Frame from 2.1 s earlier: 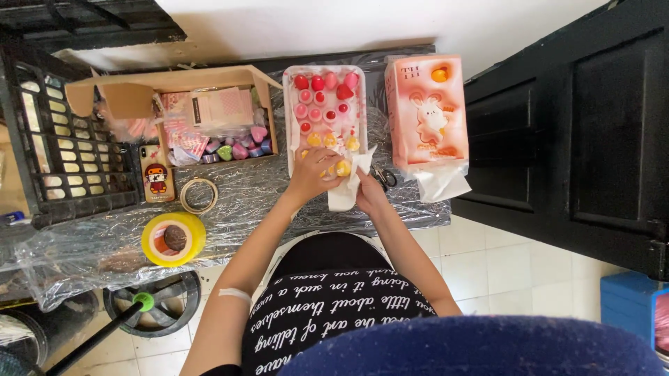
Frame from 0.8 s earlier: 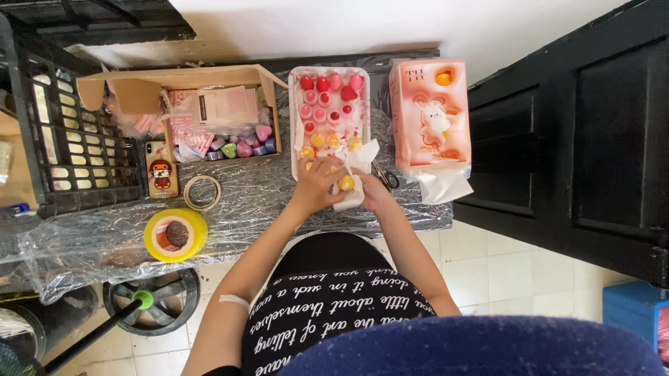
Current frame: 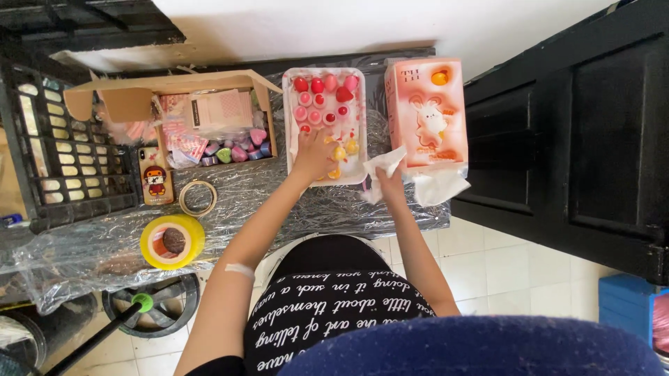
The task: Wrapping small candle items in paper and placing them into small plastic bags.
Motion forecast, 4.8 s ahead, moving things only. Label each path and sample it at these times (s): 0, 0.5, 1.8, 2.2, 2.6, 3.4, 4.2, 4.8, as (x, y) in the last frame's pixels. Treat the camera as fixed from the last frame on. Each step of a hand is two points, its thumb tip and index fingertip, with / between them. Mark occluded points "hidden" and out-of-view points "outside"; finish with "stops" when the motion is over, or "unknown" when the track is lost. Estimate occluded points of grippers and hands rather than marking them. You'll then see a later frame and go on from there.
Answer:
small yellow candle: (340, 154) (342, 152) (326, 162) (305, 159) (293, 157) (295, 158) (308, 175) (305, 180)
white tissue sheet: (383, 169) (378, 179) (373, 207) (373, 207) (379, 198) (391, 181) (349, 187) (335, 192)
thin pink craft tool: hidden hidden (367, 162) (368, 167) (362, 159) (338, 160) (368, 172) (339, 194)
left hand: (338, 165)/(337, 148) (341, 163)/(343, 142) (329, 176)/(324, 152) (312, 171)/(301, 151) (299, 168)/(287, 150) (300, 168)/(288, 149) (310, 191)/(310, 156) (307, 193)/(308, 167)
right hand: (378, 169)/(388, 160) (375, 173)/(388, 171) (362, 179)/(365, 175) (366, 184)/(373, 183) (355, 167)/(361, 160) (350, 166)/(352, 161) (355, 166)/(353, 160) (330, 182)/(336, 176)

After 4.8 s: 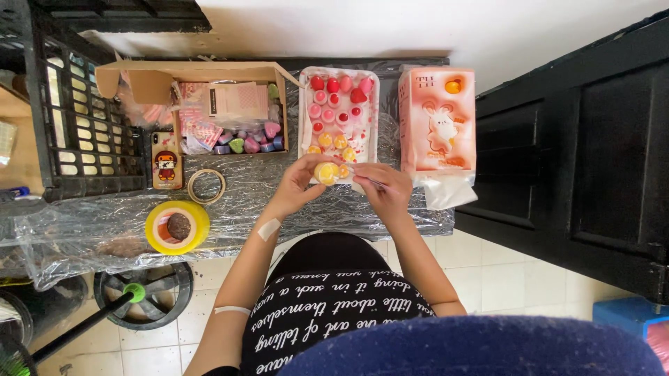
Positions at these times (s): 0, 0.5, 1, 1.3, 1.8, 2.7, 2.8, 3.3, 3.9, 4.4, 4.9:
small yellow candle: (326, 173) (327, 176) (324, 173) (318, 168) (312, 159) (338, 177) (340, 176) (342, 177) (321, 177) (321, 167) (324, 160)
white tissue sheet: (359, 185) (357, 186) (361, 182) (409, 208) (373, 188) (347, 195) (349, 196) (351, 200) (350, 198) (366, 202) (359, 174)
thin pink craft tool: (372, 182) (376, 189) (359, 164) (357, 164) (347, 184) (347, 184) (347, 184) (347, 184) (347, 184) hidden hidden
left hand: (326, 186)/(330, 160) (326, 189)/(330, 162) (325, 189)/(329, 161) (320, 182)/(322, 156) (317, 169)/(309, 150) (341, 190)/(340, 166) (340, 189)/(339, 165) (344, 190)/(343, 165) (328, 191)/(324, 170) (325, 177)/(320, 157) (326, 170)/(325, 151)
right hand: (353, 176)/(360, 171) (348, 180)/(354, 175) (368, 169)/(370, 168) (367, 174)/(372, 173) (367, 184)/(374, 171) (352, 164)/(337, 163) (351, 164)/(335, 163) (356, 167)/(339, 166) (359, 177)/(357, 172) (361, 210)/(369, 203) (356, 174)/(359, 172)

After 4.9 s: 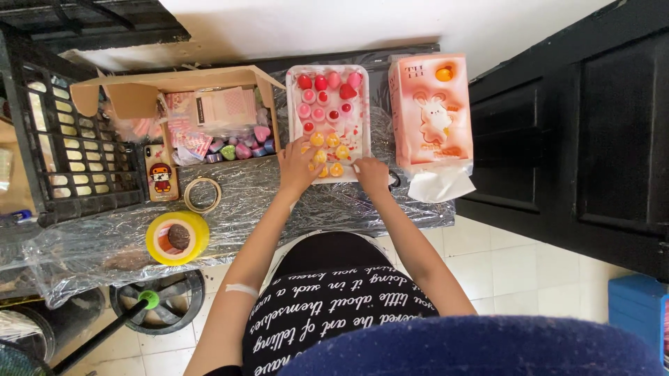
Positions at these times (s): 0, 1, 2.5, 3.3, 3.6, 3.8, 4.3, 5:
small yellow candle: (320, 156) (329, 141) stops
white tissue sheet: (356, 168) (354, 179) (384, 180) (374, 172) (365, 165) (357, 171) stops
clear packet of pink and white sheets with black label: (226, 108) (226, 108) (226, 108) (226, 108) (226, 108) (226, 108) (212, 90) (233, 108)
left hand: (322, 167)/(319, 147) (343, 178)/(337, 160) (370, 187)/(377, 177) (355, 198)/(366, 185) (270, 187)/(271, 179) (216, 191)/(217, 185) (181, 201)/(182, 193) (239, 132)/(220, 110)
right hand: (353, 168)/(357, 166) (370, 163)/(362, 159) (395, 187)/(400, 185) (382, 182)/(388, 178) (347, 172)/(351, 169) (282, 159)/(285, 151) (231, 97)/(214, 83) (255, 128)/(252, 114)

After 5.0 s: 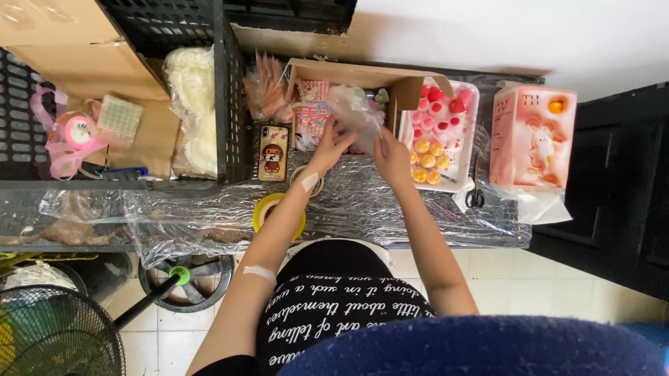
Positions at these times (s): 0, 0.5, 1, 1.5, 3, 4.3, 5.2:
clear packet of pink and white sheets with black label: (355, 115) (352, 194) (349, 193) (350, 199) (358, 111) (367, 101) (367, 101)
small clear plastic bag: hidden hidden hidden (346, 180) (326, 180) (363, 172) (351, 189)
left hand: (353, 138)/(334, 113) (339, 197)/(338, 195) (318, 185)/(318, 183) (339, 187)/(338, 185) (309, 176)/(312, 173) (348, 180)/(344, 167) (337, 177)/(335, 171)
right hand: (377, 138)/(378, 125) (360, 196)/(373, 183) (357, 194)/(378, 171) (362, 186)/(364, 181) (371, 132)/(362, 125) (384, 191)/(378, 187) (385, 154)/(390, 139)

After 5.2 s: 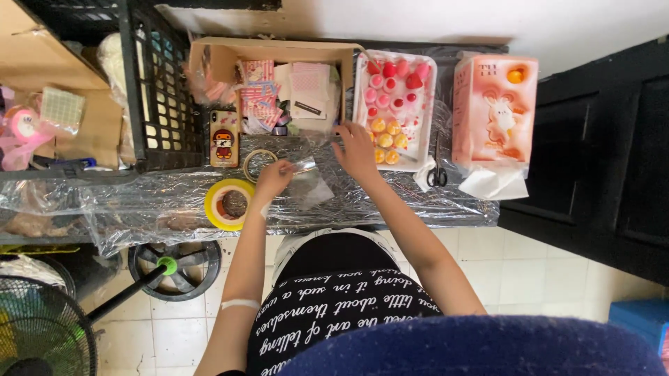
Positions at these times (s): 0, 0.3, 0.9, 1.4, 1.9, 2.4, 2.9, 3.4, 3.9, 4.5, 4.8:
clear packet of pink and white sheets with black label: (310, 92) (310, 92) (310, 92) (310, 92) (310, 92) (310, 92) (310, 92) (310, 92) (310, 92) (343, 99) (325, 149)
small clear plastic bag: (309, 182) (307, 171) (295, 122) hidden hidden hidden hidden (344, 175) (320, 179) (317, 171) (323, 171)
left hand: (294, 170)/(292, 164) (285, 163)/(283, 153) (269, 110)/(272, 98) (283, 108)/(283, 94) (279, 114)/(271, 94) (289, 135)/(282, 115) (284, 123)/(285, 109) (329, 168)/(328, 168) (304, 167)/(303, 165) (299, 162)/(303, 160) (309, 157)/(314, 156)
right hand: (334, 144)/(337, 128) (314, 141)/(310, 119) (319, 112)/(318, 110) (324, 132)/(322, 128) (318, 133)/(319, 127) (328, 141)/(330, 136) (368, 149)/(364, 147) (365, 168)/(365, 164) (324, 132)/(324, 119) (372, 124)/(371, 117) (361, 159)/(355, 156)

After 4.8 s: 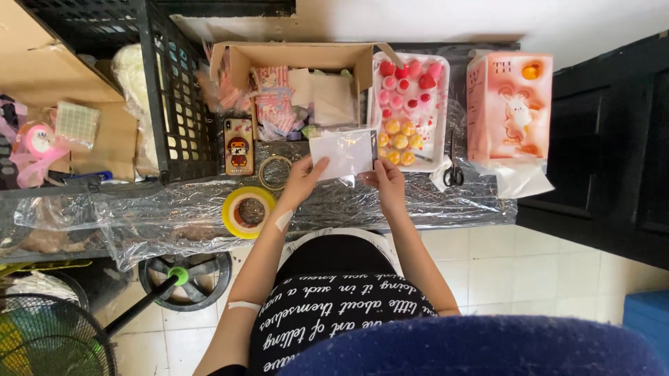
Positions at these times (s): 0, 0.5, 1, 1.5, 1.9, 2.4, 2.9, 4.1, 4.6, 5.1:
clear packet of pink and white sheets with black label: (343, 154) (334, 156) (335, 162) (323, 164) (320, 162) (331, 179) (339, 173) (310, 177) stops
small clear plastic bag: (340, 175) (335, 182) (341, 176) hidden hidden hidden hidden (356, 181) (353, 182) (351, 179)
left hand: (326, 161)/(330, 161) (323, 176)/(324, 182) (320, 169)/(316, 162) (311, 168)/(318, 173) (308, 173)/(315, 176) (331, 195)/(328, 182) (316, 177)/(310, 185) (286, 168)/(283, 170) (282, 168)/(278, 171) (282, 168)/(278, 171)
right hand: (378, 162)/(371, 159) (350, 176)/(351, 165) (362, 170)/(362, 168) (338, 196)/(340, 187) (339, 186)/(348, 162) (343, 160)/(343, 152) (369, 156)/(360, 157) (358, 177)/(357, 168) (350, 184)/(352, 175) (349, 181)/(348, 175)

